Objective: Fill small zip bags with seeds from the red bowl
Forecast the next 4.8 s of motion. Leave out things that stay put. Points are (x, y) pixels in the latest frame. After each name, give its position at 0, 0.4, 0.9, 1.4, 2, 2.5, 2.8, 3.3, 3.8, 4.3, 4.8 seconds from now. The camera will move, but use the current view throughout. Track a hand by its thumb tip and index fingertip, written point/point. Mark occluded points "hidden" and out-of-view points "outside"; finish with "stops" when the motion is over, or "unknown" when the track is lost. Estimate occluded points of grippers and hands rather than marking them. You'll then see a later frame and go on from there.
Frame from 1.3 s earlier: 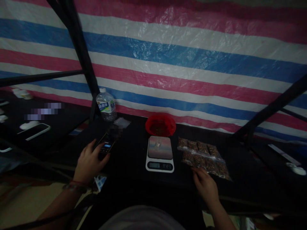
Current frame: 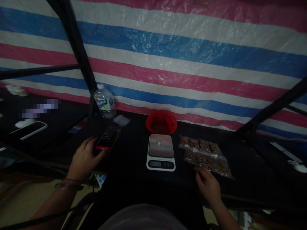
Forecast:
small clear zip bag of seeds: (190, 157) (190, 157) (190, 157) (187, 159) (177, 160) (186, 159) (185, 160) (186, 159) (174, 162) (161, 151) (157, 162)
left hand: (105, 149)/(99, 139) (123, 160)/(125, 161) (135, 164)/(149, 159) (150, 163)/(159, 165) (163, 156)/(164, 159) (117, 144)/(109, 136) (117, 144)/(111, 136) (115, 152)/(112, 142) (140, 158)/(143, 153) (156, 154)/(154, 158) (156, 159)/(155, 165)
right hand: (197, 173)/(193, 170) (199, 174)/(194, 167) (187, 161)/(188, 151) (187, 164)/(186, 157) (183, 152)/(180, 151) (192, 152)/(188, 152) (191, 154)/(187, 153) (191, 154)/(187, 154) (182, 154)/(178, 153) (171, 144)/(169, 140) (151, 167)/(148, 153)

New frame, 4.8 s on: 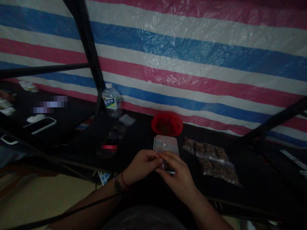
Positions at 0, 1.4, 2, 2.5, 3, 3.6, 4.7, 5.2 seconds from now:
small clear zip bag of seeds: (164, 164) (171, 157) (180, 122) (172, 119) (169, 122) (191, 142) (195, 159) (195, 160)
left hand: (164, 161)/(163, 167) (161, 156)/(159, 164) (174, 112)/(169, 117) unknown
right hand: (159, 169)/(157, 154) (176, 157)/(181, 165) (184, 129)/(182, 122) (175, 117)/(174, 118) (172, 118)/(170, 117) (195, 142)/(196, 142) (200, 167)/(201, 159) (191, 170)/(189, 162)

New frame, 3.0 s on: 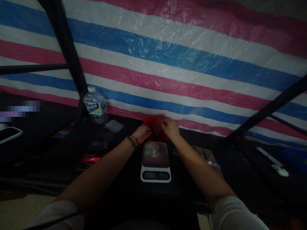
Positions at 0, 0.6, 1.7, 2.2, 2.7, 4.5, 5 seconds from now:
small clear zip bag of seeds: (158, 128) (179, 149) (184, 166) stops
small clear zip bag of seeds: (179, 150) (179, 150) (179, 150) (179, 150) (179, 150) (188, 136) (167, 151)
right hand: (162, 123)/(160, 122) (184, 147)/(185, 147) (190, 173)/(190, 164) (181, 176)/(179, 168) (182, 175)/(181, 166) (183, 135)/(188, 129) (163, 150)/(170, 137)

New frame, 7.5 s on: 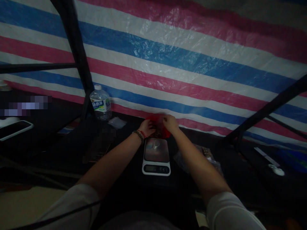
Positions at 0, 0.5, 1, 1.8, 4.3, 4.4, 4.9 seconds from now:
small clear zip bag of seeds: (160, 125) (166, 125) (183, 135) (195, 154) (178, 155) stops
small clear zip bag of seeds: (191, 149) (191, 149) (191, 149) (191, 149) (188, 148) (187, 148) (192, 137)
left hand: (155, 120)/(156, 120) (163, 125)/(162, 125) (178, 133)/(177, 134) (186, 147)/(187, 145) (132, 164)/(136, 158) (134, 163)/(139, 159) (155, 159)/(158, 158)
right hand: (164, 118)/(161, 116) (170, 122)/(169, 122) (190, 136)/(190, 134) (198, 160)/(196, 160) (186, 148)/(187, 143) (185, 148)/(187, 143) (189, 140)/(191, 132)

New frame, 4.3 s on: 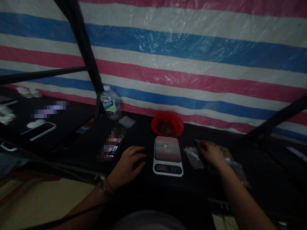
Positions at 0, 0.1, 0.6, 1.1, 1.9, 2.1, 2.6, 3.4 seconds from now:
small clear zip bag of seeds: (201, 147) (200, 146) (206, 134) (175, 155) (182, 130) (178, 125) (172, 125) (173, 120)
left hand: (142, 162)/(146, 157) (145, 161)/(149, 158) (166, 158)/(170, 158) (175, 160)/(169, 158) (174, 128)/(172, 128) (181, 130)/(177, 130) (173, 123)/(172, 128) (167, 116)/(166, 117)
right hand: (200, 146)/(201, 142) (198, 146)/(201, 141) (204, 138)/(205, 129) (184, 163)/(172, 149) (180, 130)/(182, 135) (175, 125)/(178, 130) (172, 122)/(174, 128) (179, 124)/(179, 120)

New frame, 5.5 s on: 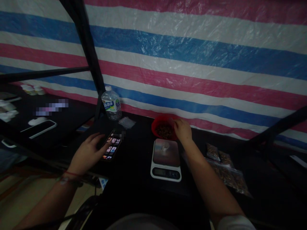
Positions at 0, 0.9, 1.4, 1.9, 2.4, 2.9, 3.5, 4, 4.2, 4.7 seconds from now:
small clear zip bag of seeds: (173, 125) (169, 149) (200, 149) (198, 153) (197, 157) (197, 156) (197, 156) (197, 156) (194, 155) (192, 159)
left hand: (110, 144)/(106, 137) (166, 149)/(164, 148) (113, 145)/(115, 139) (100, 150)/(100, 143) (109, 160)/(107, 146) (111, 159)/(109, 144) (111, 161)/(112, 152) (112, 162)/(115, 148) (133, 181)/(141, 174) (193, 177)/(198, 177)
right hand: (176, 124)/(173, 121) (179, 152)/(179, 149) (210, 156)/(210, 153) unknown

